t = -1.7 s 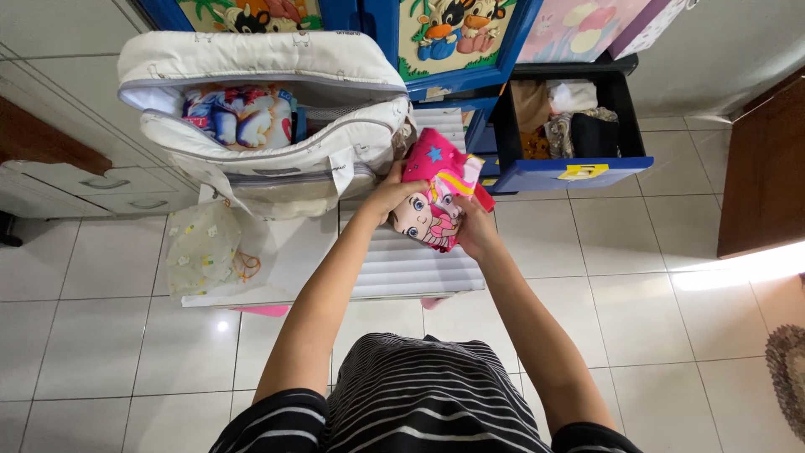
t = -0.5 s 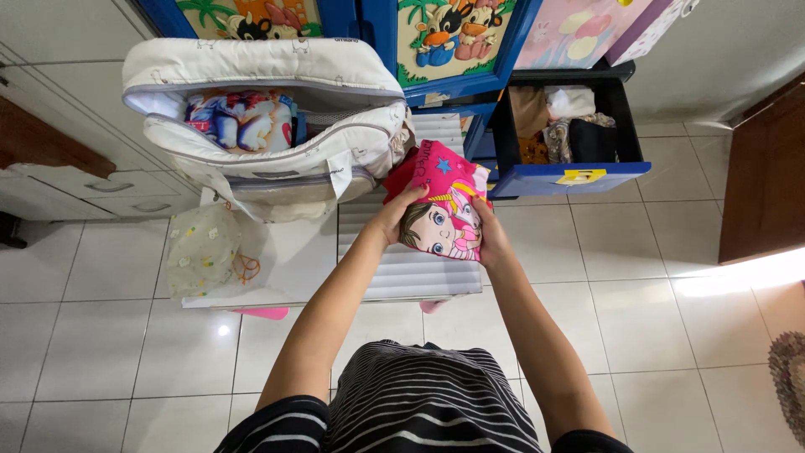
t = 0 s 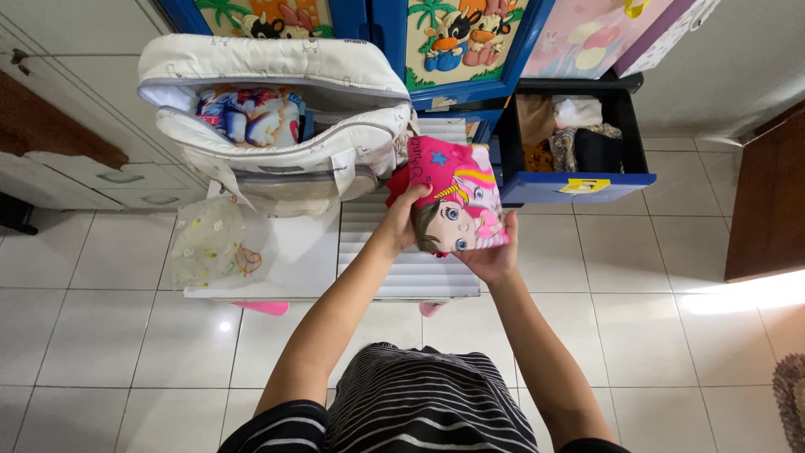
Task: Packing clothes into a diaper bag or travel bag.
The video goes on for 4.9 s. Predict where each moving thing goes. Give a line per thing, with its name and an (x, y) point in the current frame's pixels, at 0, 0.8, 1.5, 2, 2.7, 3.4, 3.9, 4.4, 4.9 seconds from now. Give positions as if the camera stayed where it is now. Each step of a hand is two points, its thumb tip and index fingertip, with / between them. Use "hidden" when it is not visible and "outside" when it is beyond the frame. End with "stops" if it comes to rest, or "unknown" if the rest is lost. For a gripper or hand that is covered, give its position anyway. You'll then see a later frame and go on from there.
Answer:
pink princess and unicorn shirt: (454, 195) (450, 203) (402, 173) (310, 136) (242, 122) (260, 130) (274, 136) (276, 117) (270, 114)
left hand: (427, 187)/(443, 177) (409, 211)/(420, 185) (319, 180)/(342, 146) (244, 136)/(255, 113) (184, 125)/(190, 96) (204, 130)/(215, 105) (227, 125)/(237, 107) (230, 109)/(240, 94) (237, 122)/(243, 98)
right hand: (516, 208)/(462, 198) (489, 220)/(482, 197) (453, 169)/(443, 151) (355, 121)/(346, 106) (282, 99)/(300, 54) (285, 104)/(276, 86) (294, 116)/(281, 108) (296, 100)/(288, 81) (285, 110)/(279, 79)

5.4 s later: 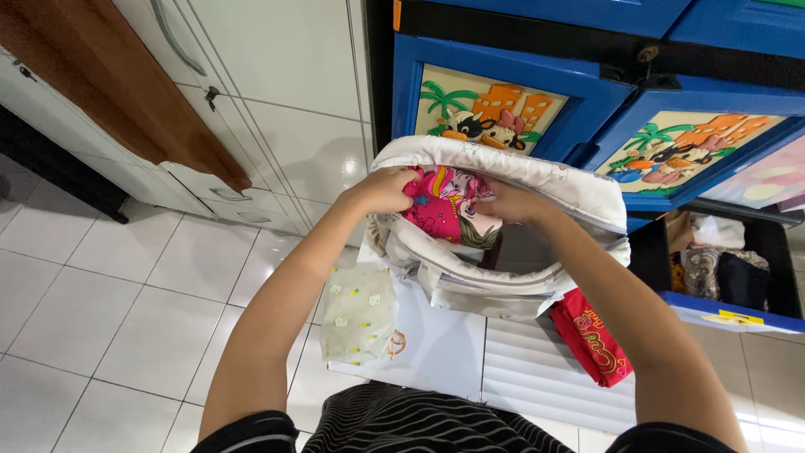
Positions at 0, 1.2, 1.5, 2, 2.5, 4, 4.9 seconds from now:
pink princess and unicorn shirt: (450, 205) (440, 195) (432, 224) (442, 220) (447, 227) (444, 209) (444, 209)
left hand: (408, 205)/(419, 180) (400, 192)/(419, 177) (408, 205)/(431, 186) (413, 214)/(430, 201) (416, 212)/(427, 196) (438, 295)/(455, 265) (514, 369)/(536, 345)
right hand: (473, 209)/(467, 171) (434, 228)/(404, 195) (442, 226)/(420, 201) (462, 241)/(441, 203) (465, 247)/(444, 203) (522, 317)/(518, 263) (605, 410)/(608, 360)

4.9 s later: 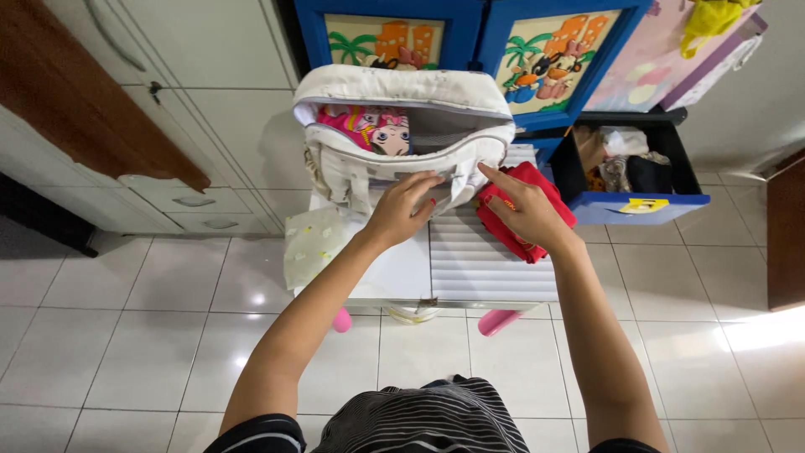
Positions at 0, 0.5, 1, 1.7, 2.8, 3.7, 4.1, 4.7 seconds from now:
red shirt with yellow lettering: (522, 214) (522, 214) (522, 214) (528, 204) (531, 213) (544, 219) (545, 204) (542, 173)
left hand: (430, 204)/(440, 179) (491, 211)/(503, 190) (516, 213)/(521, 194) (511, 229)/(484, 200) (524, 224)/(508, 218) (529, 215)/(524, 214) (529, 201)/(523, 195) (524, 171)/(523, 170)
right hand: (490, 203)/(481, 163) (551, 209)/(545, 176) (572, 212)/(566, 189) (572, 215)/(574, 189) (556, 207)/(560, 190) (575, 214)/(555, 213) (579, 196)/(555, 192) (581, 159)/(553, 157)

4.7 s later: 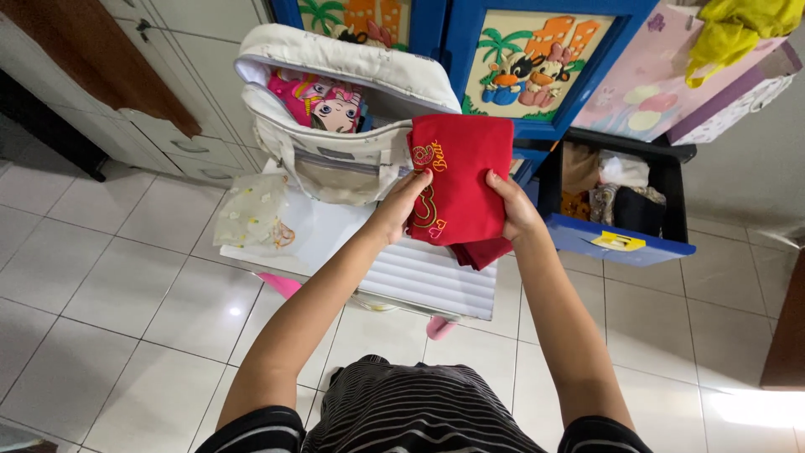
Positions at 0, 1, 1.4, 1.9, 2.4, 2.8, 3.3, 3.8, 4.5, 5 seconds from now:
red shirt with yellow lettering: (460, 179) (379, 84) (350, 54) (328, 44) (322, 60) (326, 91) (328, 96) (329, 102) (322, 101) (332, 105)
left hand: (428, 171)/(439, 171) (340, 80)/(353, 75) (314, 56)/(327, 51) (301, 63)/(313, 54) (261, 29)/(305, 48) (298, 70)/(322, 78) (294, 62)/(319, 73) (291, 60)/(309, 50) (296, 67)/(305, 47) (292, 74)/(303, 56)
right hand: (490, 170)/(473, 164) (403, 60)/(397, 65) (367, 27)/(368, 34) (335, 34)/(343, 21) (332, 60)/(336, 23) (328, 78)/(322, 57) (326, 78)/(322, 56) (328, 87)/(330, 67) (299, 95)/(287, 69) (309, 100)/(308, 81)

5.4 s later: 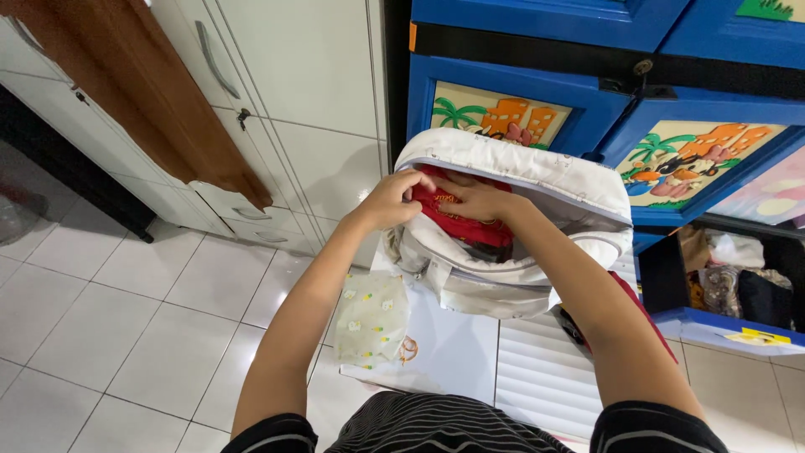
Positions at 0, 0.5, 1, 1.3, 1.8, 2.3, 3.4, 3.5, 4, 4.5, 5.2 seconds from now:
left hand: (416, 207)/(428, 191) (434, 197)/(424, 200) (430, 188)/(427, 191) (433, 185)/(426, 195) (431, 187)/(427, 193) (430, 189)/(433, 187) (532, 223)/(541, 203) (552, 231)/(561, 211) (648, 278)/(656, 257) (695, 324)/(713, 304) (679, 360)/(686, 338)
right hand: (438, 210)/(431, 176) (433, 216)/(426, 193) (474, 214)/(459, 186) (474, 225)/(462, 198) (475, 224)/(464, 194) (484, 214)/(469, 193) (605, 240)/(586, 208) (626, 248)/(605, 216) (723, 294)/(705, 257) (781, 344)/(773, 314) (747, 363)/(731, 334)

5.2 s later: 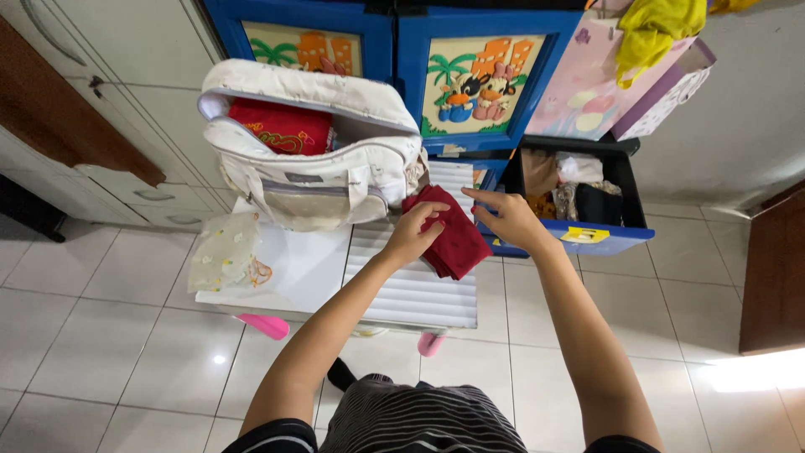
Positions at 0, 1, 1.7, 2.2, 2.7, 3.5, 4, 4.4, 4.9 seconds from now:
folded maroon garment: (448, 233) (448, 233) (436, 227) (438, 227) (430, 230) (435, 236) (445, 236) (444, 238) (434, 222)
left hand: (443, 225)/(448, 208) (432, 250)/(424, 227) (428, 255)/(419, 229) (427, 251)/(419, 232) (422, 253)/(413, 234) (393, 234)/(428, 241) (403, 224)/(412, 215) (410, 226)/(411, 215) (393, 211)/(392, 194)
right hand: (476, 211)/(463, 191) (466, 249)/(460, 227) (460, 238)/(468, 214) (455, 234)/(469, 218) (445, 244)/(454, 211) (453, 237)/(449, 212) (468, 238)/(462, 214) (466, 240)/(461, 217) (457, 222)/(447, 201)

